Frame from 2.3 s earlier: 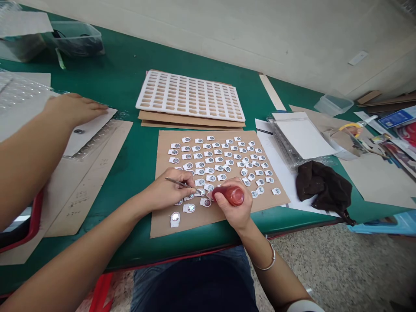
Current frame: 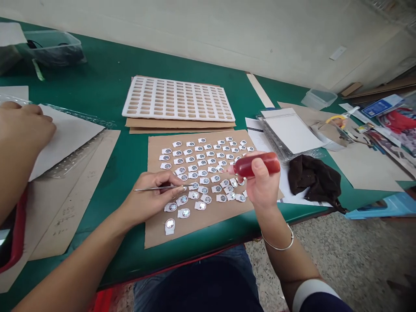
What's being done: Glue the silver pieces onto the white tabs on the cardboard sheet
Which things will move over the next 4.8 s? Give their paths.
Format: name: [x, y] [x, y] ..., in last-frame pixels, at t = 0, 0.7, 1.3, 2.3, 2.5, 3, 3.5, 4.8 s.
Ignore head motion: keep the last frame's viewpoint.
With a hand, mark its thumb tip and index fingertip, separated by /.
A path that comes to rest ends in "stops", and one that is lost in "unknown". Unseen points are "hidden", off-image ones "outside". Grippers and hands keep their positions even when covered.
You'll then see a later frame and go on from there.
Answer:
red squeeze glue bottle: [255, 165] [215, 161] [202, 170] [202, 169] [202, 168] [204, 167] [206, 168] [224, 187]
metal tweezers: [161, 188] [187, 217] [195, 222] [193, 219] [193, 219] [192, 219] [192, 219] [177, 201]
left hand: [174, 191]/[171, 191] [177, 204]/[181, 207] [183, 209]/[185, 209] [176, 207]/[182, 211] [177, 207]/[182, 211] [175, 207]/[182, 211] [174, 206]/[182, 211] [175, 194]/[180, 197]
right hand: [241, 162]/[236, 161] [192, 163]/[196, 162] [174, 180]/[183, 174] [174, 179]/[183, 172] [174, 178]/[184, 172] [177, 175]/[186, 171] [179, 175]/[188, 170] [201, 190]/[206, 181]

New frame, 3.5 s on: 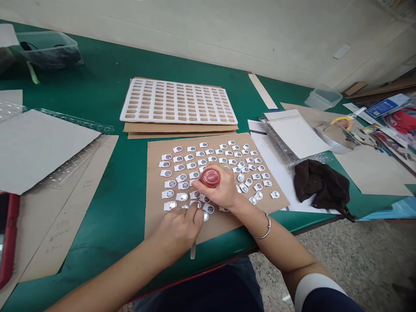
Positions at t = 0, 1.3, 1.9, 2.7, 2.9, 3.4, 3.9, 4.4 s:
red squeeze glue bottle: [210, 178] [229, 199] [225, 198] [224, 201] stops
metal tweezers: [195, 233] [178, 214] stops
left hand: [176, 219]/[184, 223] [177, 206]/[182, 210] [176, 209]/[178, 212] [177, 209]/[176, 215] stops
right hand: [181, 187]/[190, 180] [204, 202]/[210, 192] [201, 201]/[207, 191] [200, 205]/[206, 194] [199, 206]/[206, 194] unknown

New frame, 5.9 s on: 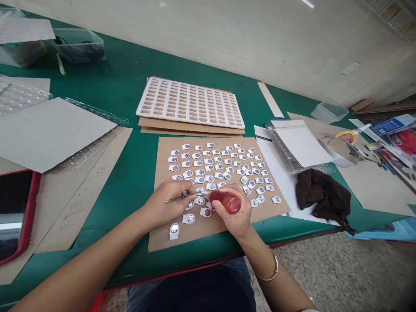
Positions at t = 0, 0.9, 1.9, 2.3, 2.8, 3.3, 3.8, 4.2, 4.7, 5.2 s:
red squeeze glue bottle: [226, 201] [271, 176] [219, 175] [217, 176] [225, 169] [228, 161] [218, 165] [215, 166] stops
metal tweezers: [182, 198] [173, 185] [158, 166] [157, 165] [162, 171] [188, 197] [197, 209] [199, 213] stops
left hand: [182, 198]/[184, 200] [184, 187]/[179, 187] [168, 166]/[165, 164] [167, 165]/[164, 164] [172, 170]/[170, 168] [184, 192]/[187, 192] [180, 197]/[188, 203] [183, 201]/[189, 203] stops
right hand: [202, 205]/[208, 194] [262, 171]/[254, 166] [194, 182]/[201, 176] [192, 182]/[200, 177] [209, 165]/[210, 166] [217, 151]/[215, 155] [192, 169]/[201, 164] [189, 171]/[198, 167] stops

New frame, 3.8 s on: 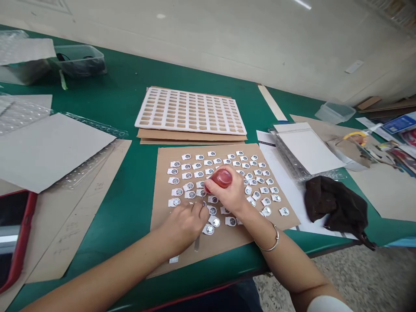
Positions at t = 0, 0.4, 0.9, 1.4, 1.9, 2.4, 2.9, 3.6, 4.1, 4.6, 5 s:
red squeeze glue bottle: [220, 179] [218, 180] [217, 181] [217, 180] [217, 180] [218, 180] [219, 180] [219, 184] [219, 186] [235, 181] [227, 183]
metal tweezers: [200, 227] [202, 231] [202, 231] [202, 230] [201, 231] [201, 231] [201, 231] [200, 230] [199, 228] [190, 218] [188, 215]
left hand: [181, 215]/[189, 221] [185, 218]/[191, 220] [186, 218]/[192, 220] [186, 216]/[192, 220] [184, 216]/[191, 222] [186, 215]/[190, 222] [186, 214]/[191, 222] [184, 215]/[189, 222] [182, 214]/[189, 222] [180, 212]/[184, 215] [185, 208]/[185, 211]
right hand: [193, 184]/[203, 178] [189, 187]/[199, 181] [188, 188]/[198, 183] [189, 187]/[199, 180] [189, 187]/[199, 180] [191, 184]/[200, 180] [192, 184]/[202, 180] [192, 189]/[201, 184] [192, 191]/[201, 185] [210, 181]/[219, 176] [200, 185]/[209, 180]

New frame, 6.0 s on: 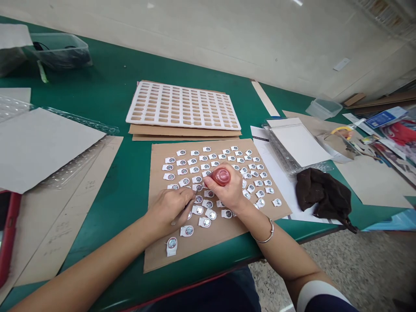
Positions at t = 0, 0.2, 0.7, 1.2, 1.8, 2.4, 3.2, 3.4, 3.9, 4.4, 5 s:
red squeeze glue bottle: [220, 177] [219, 178] [218, 179] [219, 179] [219, 179] [218, 180] [217, 179] [217, 180] [240, 165] [231, 151] [220, 157]
metal tweezers: [184, 209] [184, 209] [184, 208] [183, 206] [182, 204] [181, 203] [179, 200] [176, 197] [170, 188] [189, 205] [193, 203]
left hand: [180, 203]/[181, 206] [180, 203]/[181, 206] [180, 202]/[180, 206] [179, 202]/[181, 205] [180, 201]/[181, 204] [180, 200]/[181, 202] [180, 197]/[180, 201] [181, 195]/[179, 199] [180, 189]/[176, 189] [181, 196]/[186, 194] [178, 197]/[184, 197]
right hand: [194, 182]/[202, 175] [193, 183]/[201, 176] [191, 185]/[200, 178] [192, 184]/[201, 178] [192, 184]/[201, 178] [190, 185]/[199, 179] [189, 185]/[198, 178] [189, 185]/[198, 178] [223, 158]/[223, 161] [218, 143]/[217, 147] [197, 158]/[204, 156]

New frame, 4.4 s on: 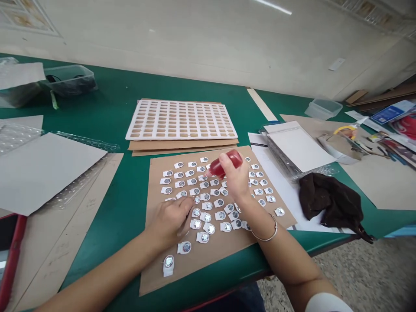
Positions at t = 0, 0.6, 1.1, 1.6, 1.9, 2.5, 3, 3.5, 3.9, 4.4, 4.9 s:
red squeeze glue bottle: [224, 164] [213, 170] [206, 175] [203, 177] [203, 176] [205, 175] [205, 175] [204, 178] [204, 178] [207, 176] [206, 176]
metal tweezers: [187, 220] [191, 218] [196, 219] [196, 221] stops
left hand: [178, 211]/[183, 209] [176, 211]/[182, 211] [176, 213]/[185, 217] [180, 213]/[186, 213] [180, 212]/[185, 216] [178, 212]/[185, 218] stops
right hand: [210, 156]/[210, 159] [191, 173]/[199, 169] [180, 182]/[190, 177] [177, 185]/[188, 181] [177, 184]/[188, 180] [178, 182]/[189, 178] [180, 181]/[189, 176] [178, 185]/[187, 178] [178, 185]/[187, 180] [181, 182]/[191, 177] [181, 181]/[191, 177]

